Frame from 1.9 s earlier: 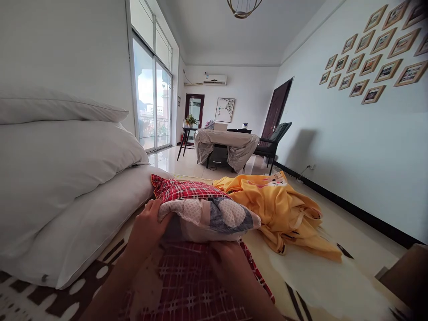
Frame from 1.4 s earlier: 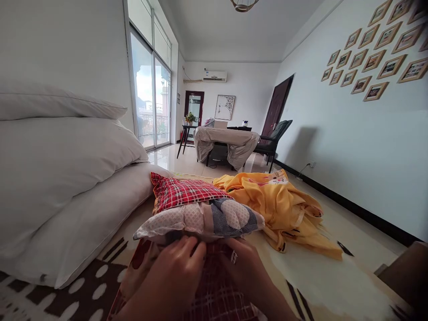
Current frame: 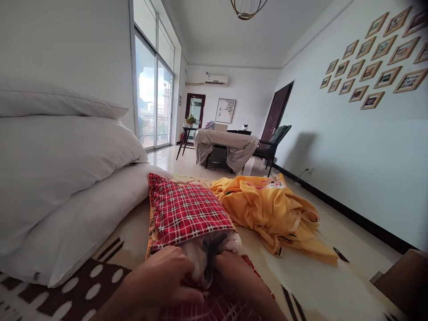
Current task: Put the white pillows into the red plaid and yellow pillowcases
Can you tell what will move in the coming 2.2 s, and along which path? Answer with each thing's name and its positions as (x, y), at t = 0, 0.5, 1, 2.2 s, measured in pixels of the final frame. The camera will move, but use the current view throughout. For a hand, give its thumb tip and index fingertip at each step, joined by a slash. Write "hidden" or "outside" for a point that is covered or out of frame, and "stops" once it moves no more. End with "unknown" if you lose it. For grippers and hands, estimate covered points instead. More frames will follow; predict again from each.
red plaid pillowcase with dog print: (193, 230) (197, 236) (202, 243) (209, 239)
white and grey patchwork pillow: (204, 250) (211, 247) (211, 236) hidden
left hand: (199, 300)/(185, 286) (203, 263)/(206, 271) (202, 252)/(199, 259) (187, 233)/(189, 226)
right hand: (218, 270)/(215, 277) (227, 277)/(221, 277) (232, 234)/(233, 235) (249, 213)/(244, 216)

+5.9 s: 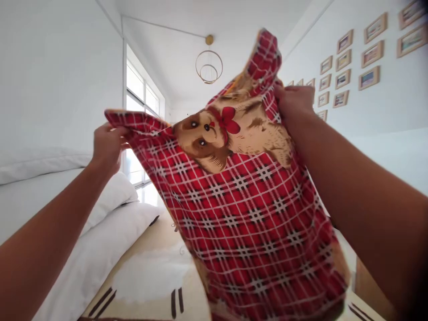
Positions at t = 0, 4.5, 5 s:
red plaid pillowcase with dog print: (244, 192) (182, 277) (189, 280)
right hand: (270, 87)/(275, 98) (271, 291)/(268, 280) (247, 256)/(250, 259)

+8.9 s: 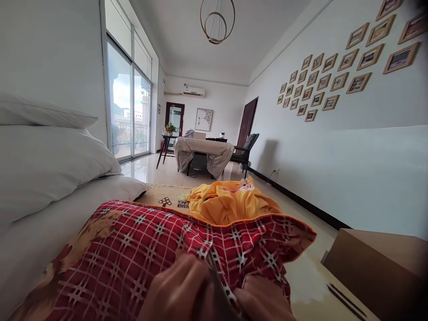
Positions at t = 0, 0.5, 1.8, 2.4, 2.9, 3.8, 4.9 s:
red plaid pillowcase with dog print: (167, 257) (162, 259) (161, 259) (159, 261) (158, 261) (157, 261) (162, 265)
white and grey patchwork pillow: (215, 269) (208, 285) hidden hidden hidden hidden hidden

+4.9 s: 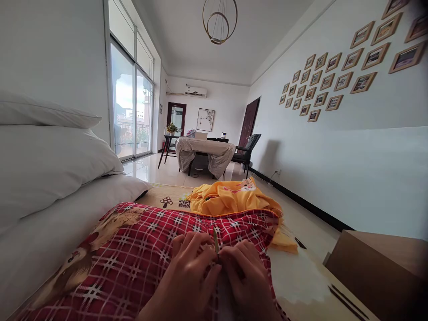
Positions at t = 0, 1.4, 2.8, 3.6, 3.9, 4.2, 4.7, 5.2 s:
left hand: (215, 261)/(221, 261) (210, 257)/(219, 266) (204, 261)/(216, 267) (195, 236)/(207, 239) (211, 261)/(225, 264) (212, 263)/(221, 270) (209, 252)/(217, 263) (210, 259)/(216, 260)
right hand: (227, 253)/(223, 262) (227, 260)/(224, 272) (223, 261)/(222, 274) (222, 265)/(222, 279) (225, 263)/(224, 275) (224, 261)/(223, 274) (224, 263)/(224, 277) (226, 258)/(226, 271)

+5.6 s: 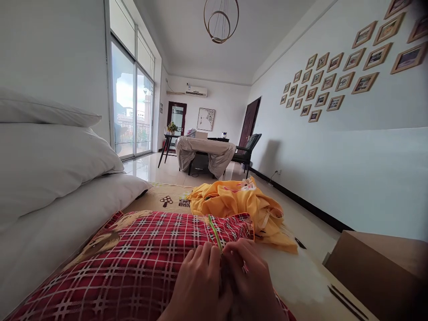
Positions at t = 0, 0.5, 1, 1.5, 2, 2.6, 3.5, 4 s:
left hand: (217, 277)/(221, 268) (212, 262)/(217, 272) (211, 269)/(217, 272) (211, 272)/(211, 277) (221, 291)/(214, 300) (219, 296)/(217, 296) (213, 256)/(223, 266) (200, 239)/(212, 241)
right hand: (228, 250)/(226, 259) (228, 249)/(224, 257) (225, 251)/(223, 262) (229, 245)/(227, 252) (229, 244)/(227, 250) (230, 244)/(228, 250) (224, 256)/(222, 267) (223, 260)/(224, 275)

